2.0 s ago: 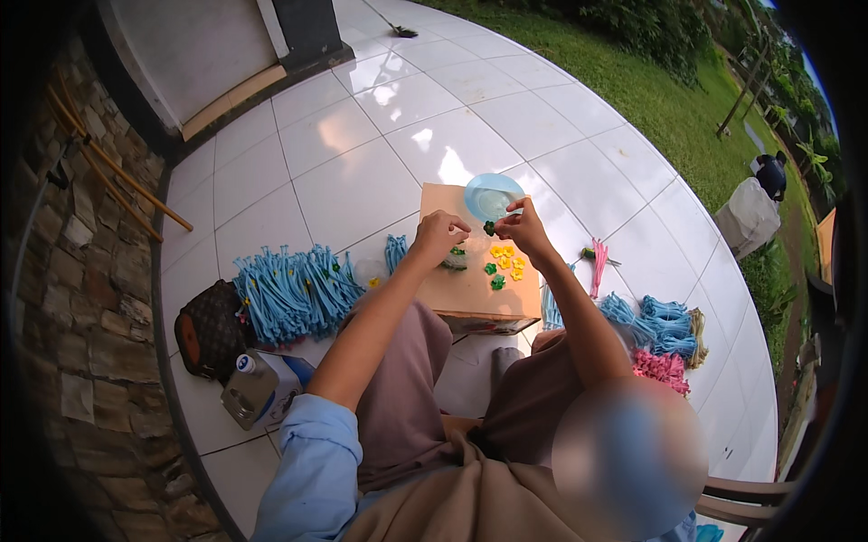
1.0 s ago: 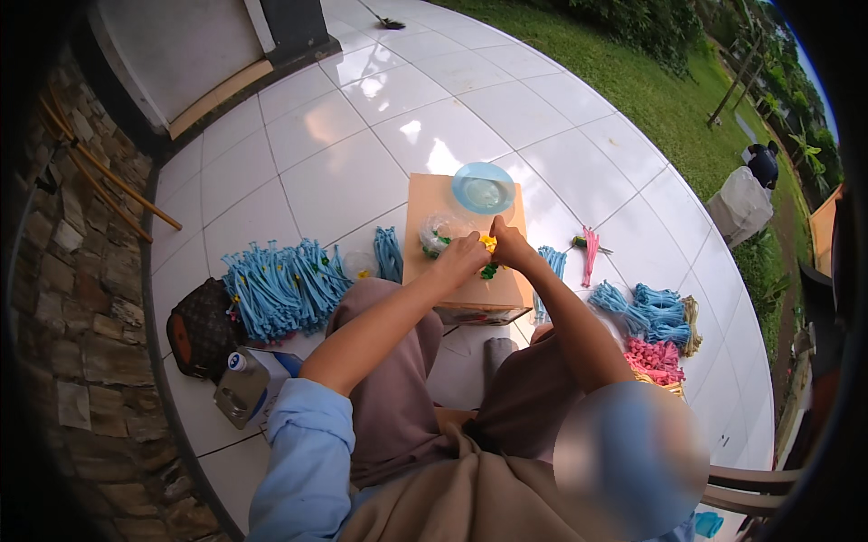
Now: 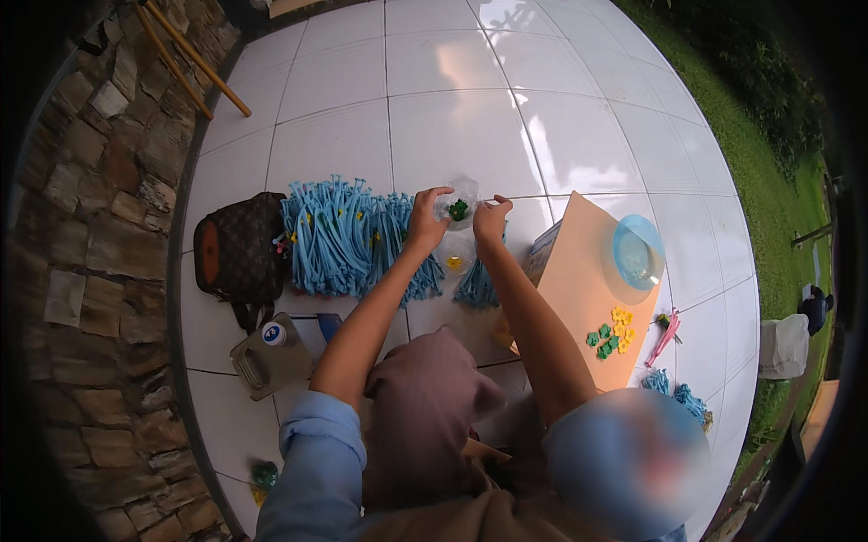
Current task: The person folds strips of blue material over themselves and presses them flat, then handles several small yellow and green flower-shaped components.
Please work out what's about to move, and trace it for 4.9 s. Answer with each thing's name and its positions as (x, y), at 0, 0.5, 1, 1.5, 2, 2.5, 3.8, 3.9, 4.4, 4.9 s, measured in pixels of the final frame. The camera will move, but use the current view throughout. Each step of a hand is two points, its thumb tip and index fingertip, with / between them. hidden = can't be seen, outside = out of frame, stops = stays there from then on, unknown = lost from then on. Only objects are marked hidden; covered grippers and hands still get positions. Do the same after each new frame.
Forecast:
clear plastic cup with green flowers: (458, 205) (459, 214) (469, 221) stops
small green flower: (593, 339) (593, 339) (593, 339) (591, 320) (593, 267) (614, 259) (628, 271) (627, 271) (580, 277) (575, 285)
left hand: (450, 220)/(450, 189) (452, 216)/(447, 202) (616, 287)/(612, 272) (583, 316)/(590, 300) (588, 259)/(584, 250) (605, 250)/(606, 244) (610, 257)/(614, 247) (610, 257)/(612, 247) (569, 264)/(574, 255) (575, 323)/(581, 312)
right hand: (481, 208)/(497, 196) (476, 211)/(496, 203) (673, 249)/(670, 233) (630, 291)/(639, 270) (616, 286)/(622, 257) (615, 302)/(623, 280) (636, 289)/(633, 267) (636, 290)/(633, 268) (637, 286)/(639, 273) (613, 293)/(619, 275)

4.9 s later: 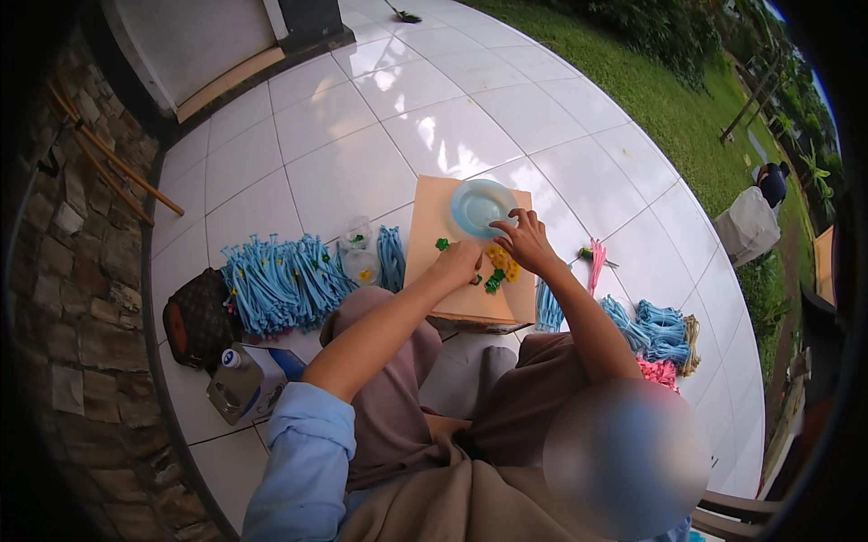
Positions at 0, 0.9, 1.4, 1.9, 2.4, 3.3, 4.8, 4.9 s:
small green flower: (476, 279) (473, 199) (473, 200) (445, 225) (451, 218) (463, 204) (470, 204) (470, 223)
left hand: (474, 281)/(474, 269) (470, 198)/(466, 193) (469, 198)/(462, 195) (437, 213)/(440, 215) (428, 216)/(430, 213) (458, 207)/(455, 201) (464, 204)/(463, 202) (465, 222)/(461, 218)
right hand: (496, 241)/(495, 225) (504, 217)/(485, 198) (503, 218)/(486, 199) (506, 244)/(502, 231) (501, 271)/(493, 255) (494, 240)/(495, 220) (499, 212)/(490, 196) (507, 206)/(504, 190)

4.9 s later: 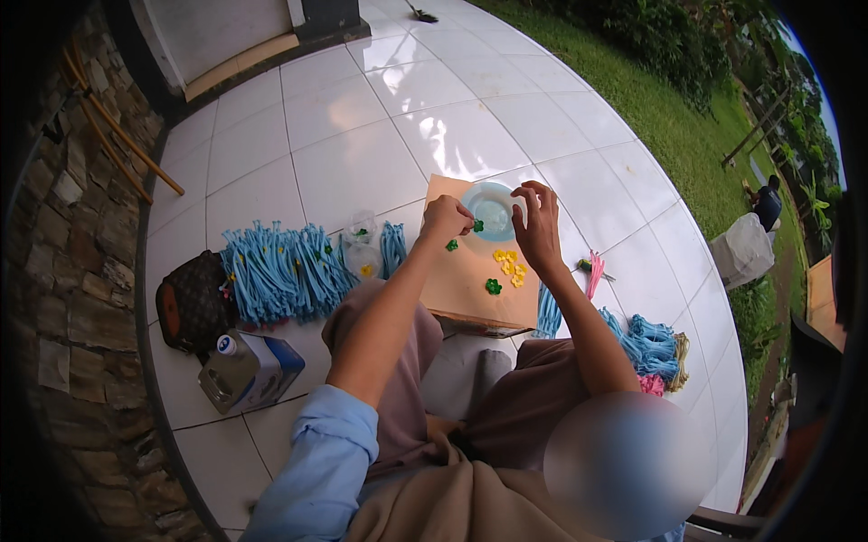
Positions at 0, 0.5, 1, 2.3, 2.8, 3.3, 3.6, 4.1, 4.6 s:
small green flower: (477, 225) (438, 231) stops
small green flower: hidden (487, 285) (493, 244) (479, 225) (441, 261) (441, 261) (441, 261) hidden hidden
small green flower: (494, 286) (494, 286) (494, 286) (494, 286) (494, 286) (494, 286) (496, 285) (506, 227) (505, 212)
left hand: (472, 224)/(468, 220) (486, 281)/(485, 270) (489, 245)/(481, 242) (472, 225)/(468, 227) (428, 243)/(427, 246) (443, 222)/(439, 223) (493, 276)/(490, 269) (498, 226)/(497, 226) (496, 206)/(497, 207)
right hand: (516, 212)/(515, 196) (520, 239)/(516, 223) (518, 227)/(513, 216) (515, 224)/(511, 208) (496, 246)/(497, 229) (500, 241)/(502, 222) (521, 226)/(524, 209) (521, 236)/(518, 223) (515, 225)/(514, 212)

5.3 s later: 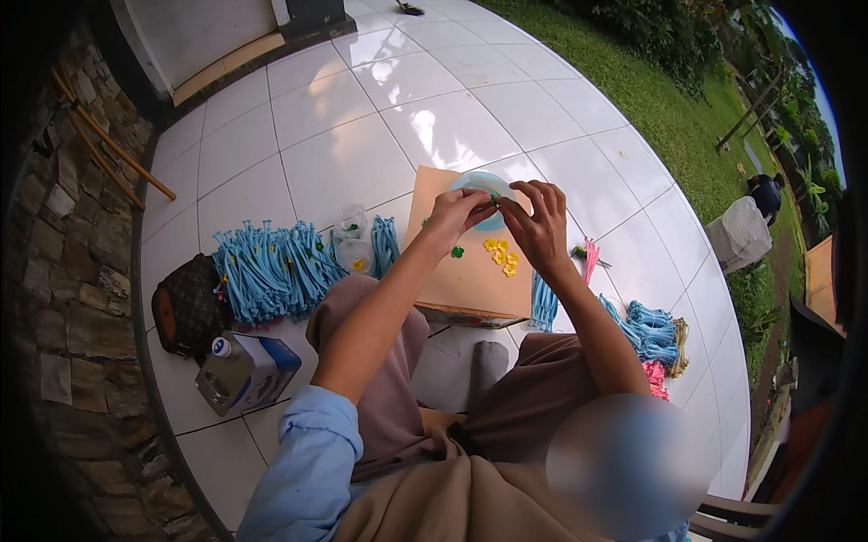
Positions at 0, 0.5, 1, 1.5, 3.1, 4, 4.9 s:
small green flower: (494, 198) (488, 245) (472, 265) stops
small yellow flower: hidden hidden hidden hidden (502, 209) (483, 243) (477, 249)
left hand: (484, 193)/(489, 195) (485, 235)/(479, 233) (469, 228)/(465, 226) (470, 223)/(461, 219) (493, 204)/(492, 202) (479, 239)/(476, 237) (495, 219)/(493, 216)
right hand: (508, 212)/(505, 199) (519, 214)/(521, 194) (489, 237)/(494, 214) (489, 236)/(491, 221) (520, 218)/(509, 203) (517, 242)/(519, 219) (511, 220)/(519, 199)

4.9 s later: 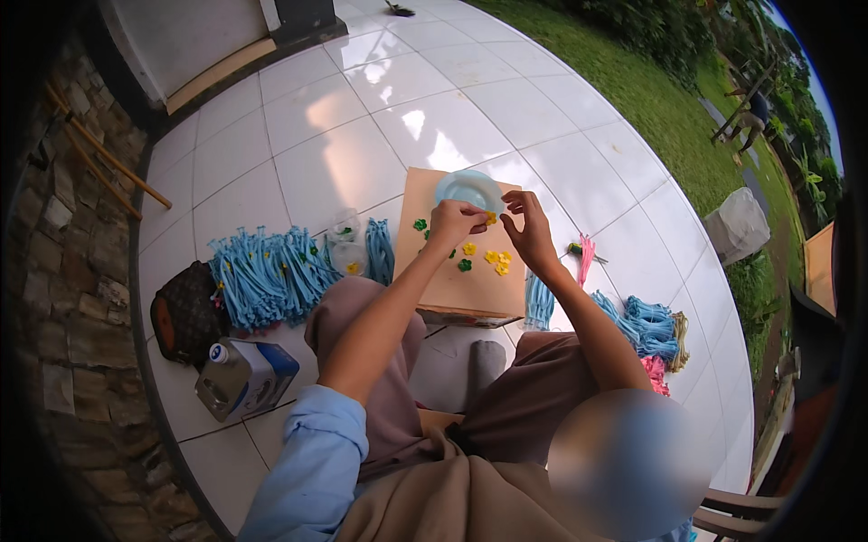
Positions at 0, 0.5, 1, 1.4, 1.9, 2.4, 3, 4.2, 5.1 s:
small yellow flower: (490, 218) (483, 209) (484, 211) (488, 255) stops
small yellow flower: hidden hidden hidden hidden (492, 220) (493, 219) (489, 245) (487, 246) (449, 181)
left hand: (486, 217)/(484, 215) (477, 207)/(479, 209) (477, 208)/(480, 210) (483, 237)/(483, 234) (486, 216)/(487, 214) (486, 215)/(487, 214) (482, 239)/(483, 235) (478, 252)/(478, 238) (444, 184)/(433, 183)
right hand: (502, 219)/(509, 197) (501, 222)/(491, 210) (503, 220)/(496, 208) (516, 241)/(517, 226) (512, 228)/(503, 217) (509, 226)/(498, 218) (504, 244)/(511, 226) (490, 254)/(497, 225) (480, 234)/(489, 212)

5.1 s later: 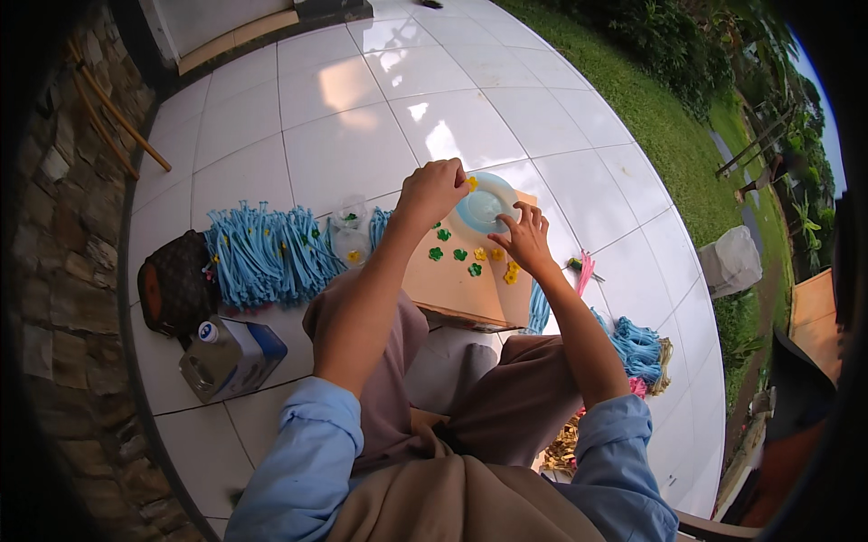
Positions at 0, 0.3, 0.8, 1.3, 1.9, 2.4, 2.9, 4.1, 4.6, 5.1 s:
small yellow flower: (472, 183) (483, 190) (487, 181) (490, 182) (495, 191) (501, 198) (497, 201) hidden (465, 246) (465, 246)
small yellow flower: (513, 268) (513, 268) (513, 268) (513, 268) (513, 268) (513, 268) (513, 268) (504, 227) (479, 188) (481, 193)
left hand: (467, 186)/(455, 183) (479, 193)/(467, 190) (481, 184)/(477, 180) (485, 182)/(481, 178) (487, 189)/(485, 184) (492, 196)/(489, 193) (491, 200)/(490, 196) (498, 232)/(496, 225) (473, 189)/(468, 185) (474, 195)/(469, 190)
right hand: (490, 239)/(501, 218) (492, 238)/(499, 221) (511, 210)/(510, 189) (503, 210)/(498, 186) (525, 207)/(519, 187) (521, 225)/(504, 203) (520, 222)/(509, 203) (507, 226)/(520, 208) (490, 241)/(500, 215) (491, 241)/(491, 226)

